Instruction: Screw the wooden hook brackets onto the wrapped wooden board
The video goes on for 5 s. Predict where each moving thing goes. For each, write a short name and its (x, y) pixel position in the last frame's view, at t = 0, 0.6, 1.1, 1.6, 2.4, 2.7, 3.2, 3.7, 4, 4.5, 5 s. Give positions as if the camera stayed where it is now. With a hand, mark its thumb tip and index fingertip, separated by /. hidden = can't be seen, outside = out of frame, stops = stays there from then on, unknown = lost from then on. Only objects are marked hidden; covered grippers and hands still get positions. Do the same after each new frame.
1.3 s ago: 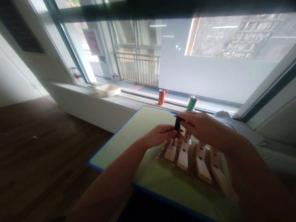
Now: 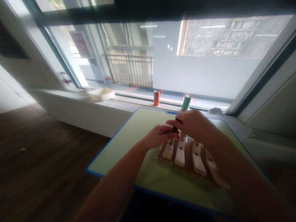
black-handled screwdriver: (174, 131) (229, 112) (225, 107) (208, 108) (187, 110) (179, 109) (161, 108) (138, 107) (134, 119) (131, 122) (130, 125)
wrapped wooden board with hook brackets: (189, 158) (189, 155) (175, 140) (168, 146) (164, 154) (162, 155) (161, 156) stops
left hand: (177, 136)/(179, 135) (176, 136)/(177, 132) (159, 118)/(162, 120) (155, 120)/(158, 123) (152, 133)/(156, 133) (151, 134)/(155, 135) (150, 134)/(155, 134) (142, 128)/(149, 117) (144, 134)/(151, 125) (148, 134)/(153, 131) (149, 134)/(154, 131)
right hand: (170, 123)/(180, 127) (253, 73)/(235, 94) (246, 81)/(232, 93) unknown

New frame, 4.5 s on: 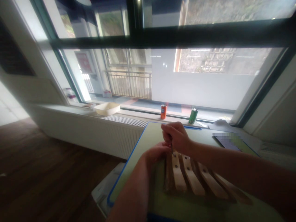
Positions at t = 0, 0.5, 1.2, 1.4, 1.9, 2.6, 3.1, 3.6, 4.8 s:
left hand: (173, 151)/(176, 147) (174, 151)/(177, 148) (176, 152)/(179, 148) (171, 142)/(173, 136) (177, 128)/(180, 131) (178, 130)/(184, 131) (182, 133)/(186, 132) (180, 132)/(183, 134) (166, 130)/(169, 133)
right hand: (162, 125)/(171, 140) (157, 129)/(169, 141) (167, 121)/(176, 131) (168, 123)/(175, 135) (173, 127)/(177, 134) (175, 126)/(179, 137) (178, 127)/(184, 138) (177, 127)/(183, 137) (178, 141)/(172, 139)

